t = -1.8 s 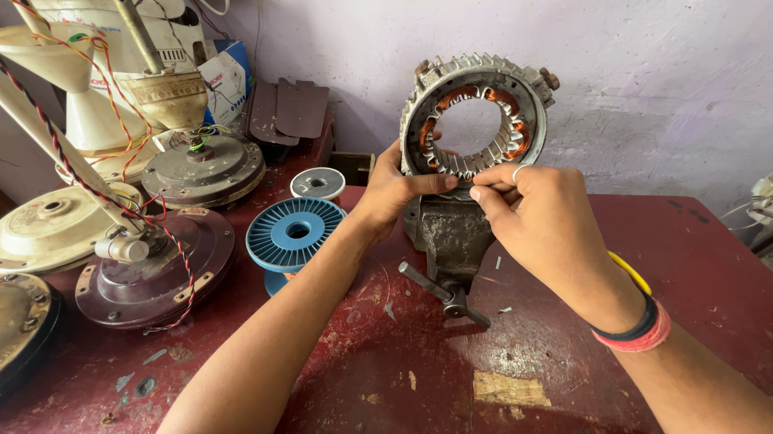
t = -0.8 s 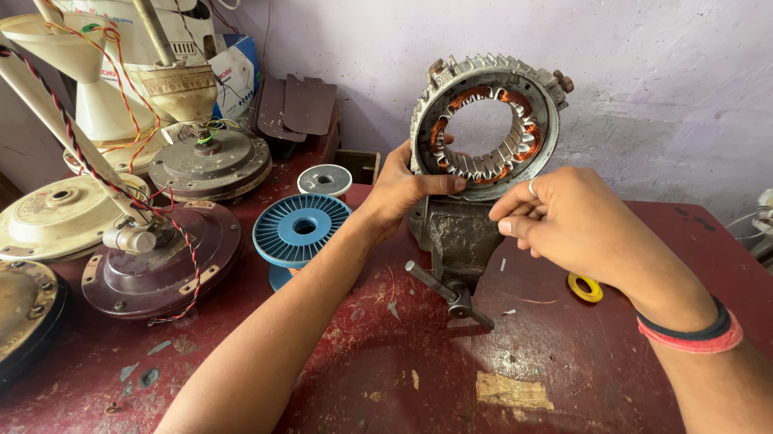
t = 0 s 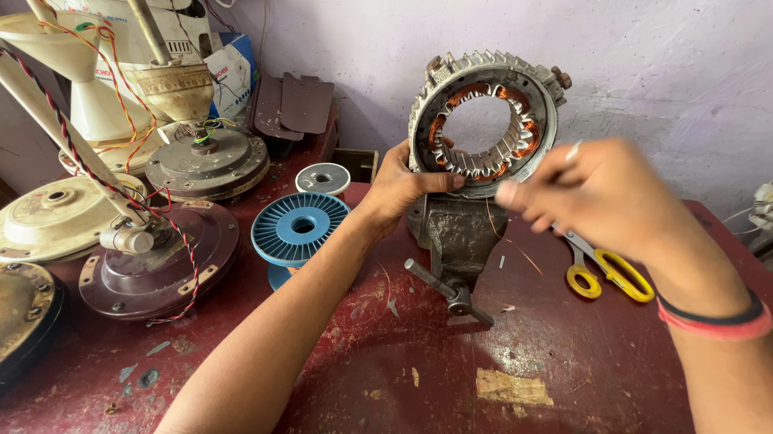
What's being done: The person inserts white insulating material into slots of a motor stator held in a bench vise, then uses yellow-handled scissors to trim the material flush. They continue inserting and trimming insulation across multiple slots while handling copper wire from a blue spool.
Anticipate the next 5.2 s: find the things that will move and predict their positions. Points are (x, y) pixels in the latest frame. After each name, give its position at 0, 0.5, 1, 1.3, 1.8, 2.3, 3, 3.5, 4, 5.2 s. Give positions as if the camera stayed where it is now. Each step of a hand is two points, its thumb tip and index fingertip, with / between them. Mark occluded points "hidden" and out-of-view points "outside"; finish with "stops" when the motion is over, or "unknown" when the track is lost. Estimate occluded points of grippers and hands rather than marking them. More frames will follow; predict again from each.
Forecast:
thin copper wire strand: (495, 229) (500, 233) (500, 233) (500, 233) (500, 233) (500, 233) (500, 233) (500, 229) (513, 221) (523, 226)
left hand: (459, 184)/(451, 146) (464, 182)/(451, 138) (463, 183)/(451, 143) (464, 184)/(451, 145) (464, 179)/(448, 132) (466, 184)/(452, 148) (464, 180)/(450, 138) (439, 145)/(425, 108) (410, 68)/(393, 121) (438, 87)/(420, 127)
right hand: (521, 199)/(536, 207) (497, 166)/(502, 145) (486, 180)/(500, 142) (481, 181)/(492, 148) (488, 177)/(500, 132) (483, 183)/(490, 150) (491, 184)/(497, 146) (636, 113)/(653, 113) (591, 391)/(586, 384) (554, 266)/(552, 246)

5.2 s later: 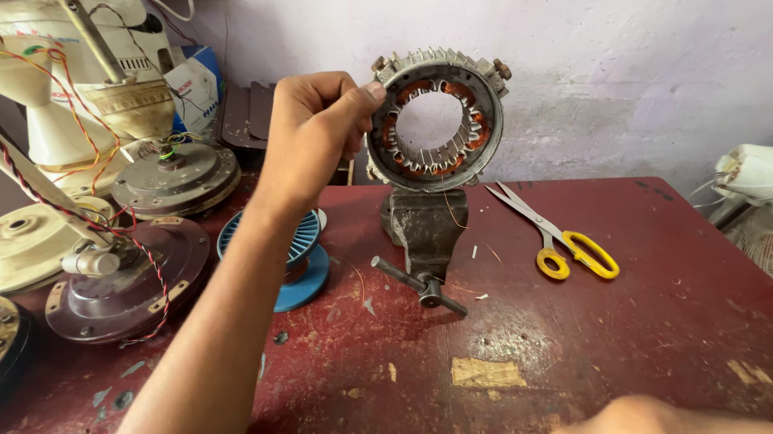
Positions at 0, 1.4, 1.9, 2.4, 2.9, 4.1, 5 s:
blue spool of copper wire: (300, 256) (279, 255) (288, 226) (287, 98) (189, 112) (268, 243) (299, 258)
thin copper wire strand: (457, 221) (406, 246) (386, 209) (364, 170) (376, 125) (476, 182) (487, 185)
left hand: (382, 93)/(369, 132) (302, 234)/(287, 204) (286, 157)/(300, 164) (192, 37)/(224, 40) (77, 62)/(116, 58) (288, 162)/(293, 182) (413, 192)/(369, 114)
right hand: (500, 256)/(497, 238) (405, 221)/(400, 219) (367, 226)/(370, 174) (420, 184)/(408, 184) (585, 175)/(574, 178) (652, 321)/(577, 282) (475, 243)/(492, 226)

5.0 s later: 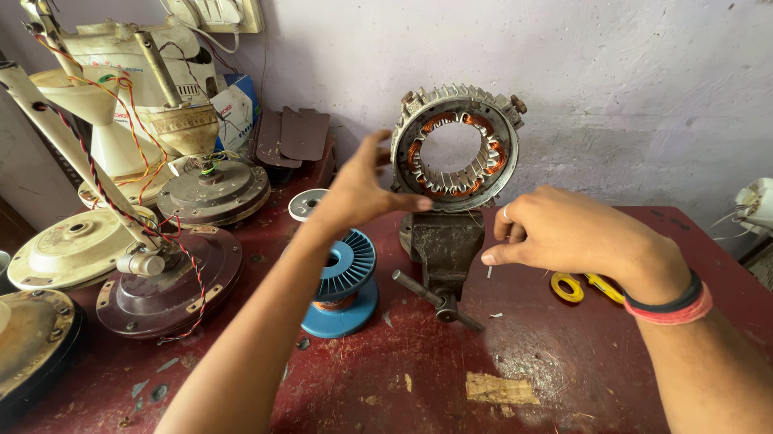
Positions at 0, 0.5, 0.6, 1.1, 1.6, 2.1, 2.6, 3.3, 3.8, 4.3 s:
thin copper wire strand: (498, 205) (498, 211) (497, 212) (525, 303) (523, 259) (520, 264) (538, 245) (499, 297) (455, 186) (466, 189)
left hand: (427, 210)/(387, 136) (427, 187)/(425, 152) (430, 197)/(440, 178) (461, 238)/(456, 220) (467, 237)/(447, 224) (471, 237)/(445, 224) (473, 233)/(446, 219) (464, 215)/(444, 212) (460, 215)/(437, 203) (451, 203)/(438, 203)
right hand: (485, 260)/(501, 244) (498, 266)/(513, 265) (494, 264)/(506, 265) (485, 249)/(494, 250) (477, 194)/(475, 187) (486, 194)/(483, 179) (490, 195)/(487, 191) (477, 180)/(462, 169) (466, 180)/(450, 168) (481, 193)/(481, 165)

